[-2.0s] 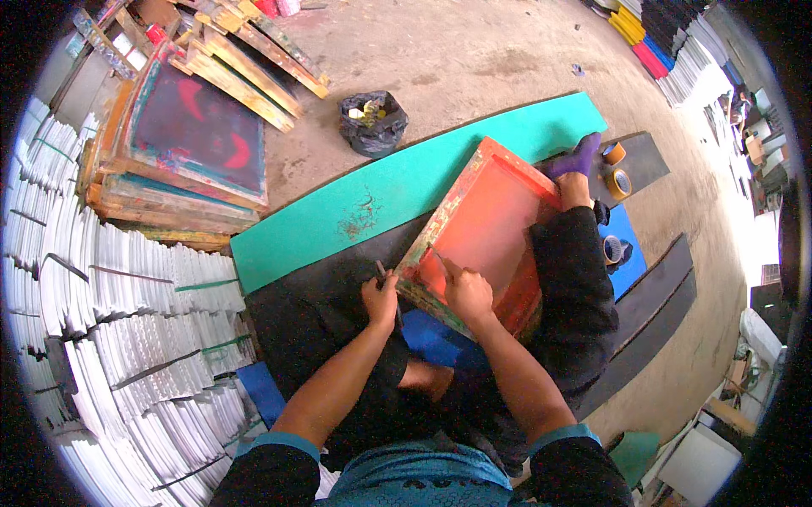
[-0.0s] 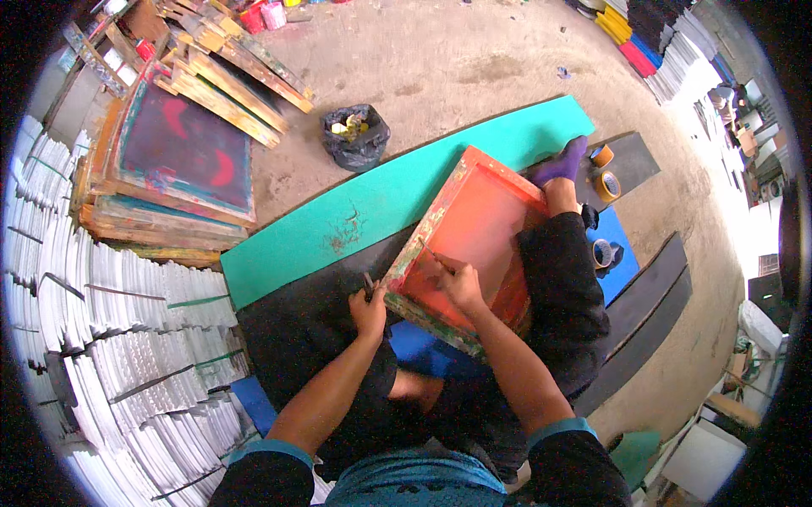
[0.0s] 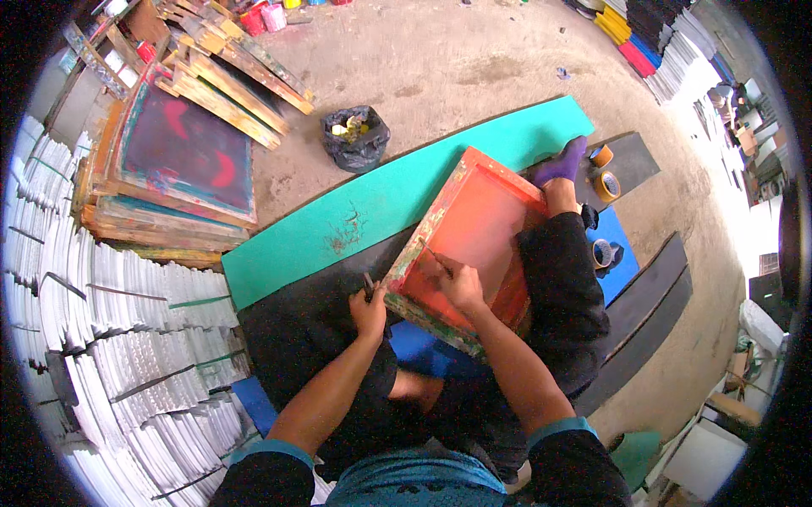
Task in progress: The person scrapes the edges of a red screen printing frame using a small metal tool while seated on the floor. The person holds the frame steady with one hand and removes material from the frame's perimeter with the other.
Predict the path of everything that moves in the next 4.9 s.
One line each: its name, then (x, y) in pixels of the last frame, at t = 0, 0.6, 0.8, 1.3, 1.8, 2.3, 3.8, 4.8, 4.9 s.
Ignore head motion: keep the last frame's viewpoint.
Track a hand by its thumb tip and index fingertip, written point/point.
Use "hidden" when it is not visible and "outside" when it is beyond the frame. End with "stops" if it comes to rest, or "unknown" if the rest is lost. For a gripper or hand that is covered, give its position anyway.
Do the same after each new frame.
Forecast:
small thin metal scraper: (433, 253) (432, 247) (433, 250) (432, 252) (432, 254) (432, 256) (433, 237) (439, 233) (440, 234)
right hand: (442, 268)/(437, 257) (445, 269)/(441, 257) (439, 262)/(435, 253) (446, 267)/(441, 255) (444, 272)/(439, 258) (440, 269)/(437, 256) (442, 258)/(440, 246) (450, 250)/(448, 240) (452, 250)/(448, 239)

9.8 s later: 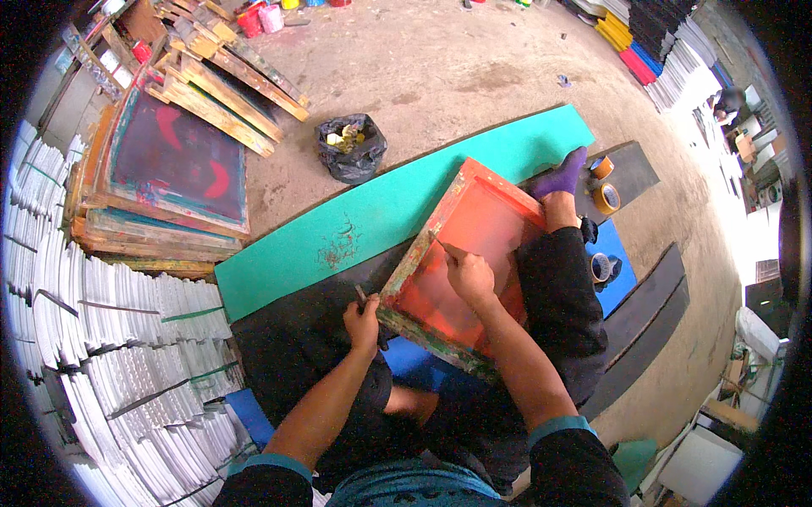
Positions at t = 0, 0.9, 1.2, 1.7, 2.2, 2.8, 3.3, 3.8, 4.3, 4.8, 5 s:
small thin metal scraper: (439, 242) (443, 243) (441, 243) (444, 243) (439, 252) (438, 253) (441, 254) (440, 255) (435, 260) stops
right hand: (453, 259)/(450, 249) (457, 264)/(451, 248) (453, 263)/(447, 248) (452, 253)/(449, 245) (452, 270)/(448, 259) (449, 269)/(444, 256) (447, 267)/(445, 255) (451, 259)/(445, 261) (447, 279)/(443, 268) (445, 285)/(441, 268) (447, 286)/(443, 272)

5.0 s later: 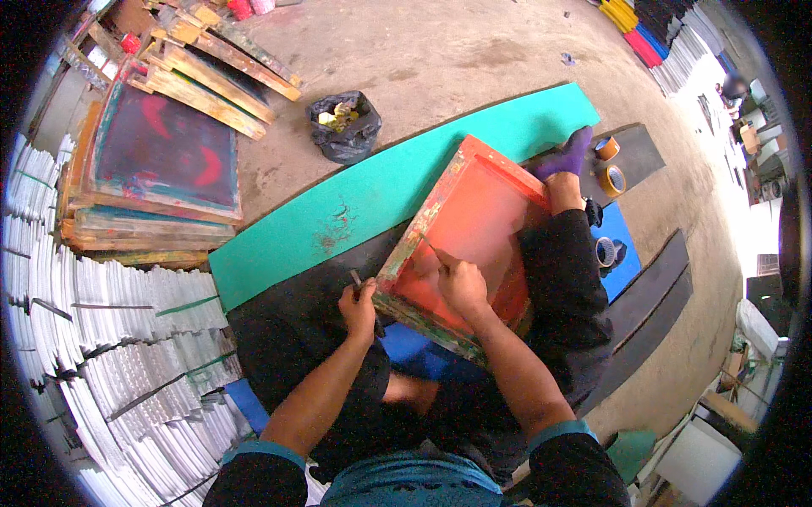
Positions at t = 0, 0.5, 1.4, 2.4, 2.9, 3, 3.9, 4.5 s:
small thin metal scraper: (430, 246) (433, 244) (442, 227) (445, 234) (447, 229) (439, 216) (435, 210) (440, 216)
right hand: (445, 270)/(441, 254) (444, 262)/(442, 250) (453, 243)/(448, 232) (446, 244)/(443, 234) (449, 233)/(444, 227) (452, 236)/(449, 225) (451, 234)/(445, 221) (450, 232)/(444, 219)

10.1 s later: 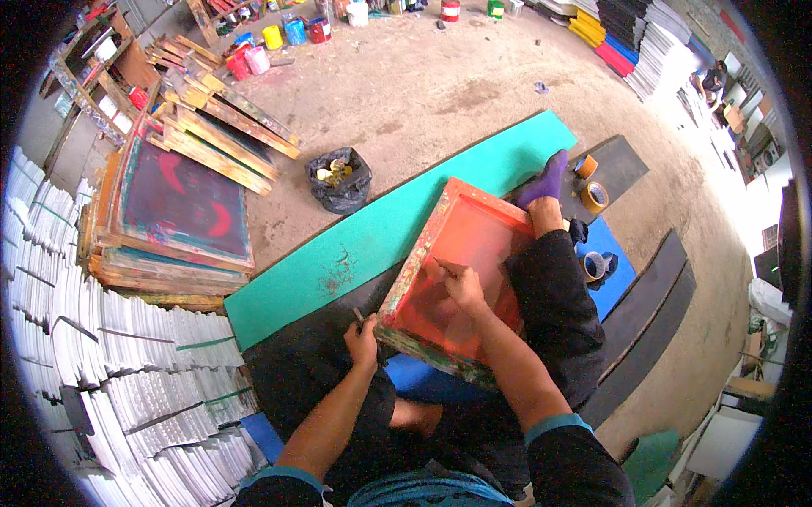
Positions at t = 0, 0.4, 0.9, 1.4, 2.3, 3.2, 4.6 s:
small thin metal scraper: (436, 261) (444, 260) (442, 255) (443, 233) (442, 234) (445, 241) (452, 245)
right hand: (448, 273)/(444, 262) (450, 269)/(447, 262) (458, 270)/(456, 262) (455, 248)/(453, 239) stops

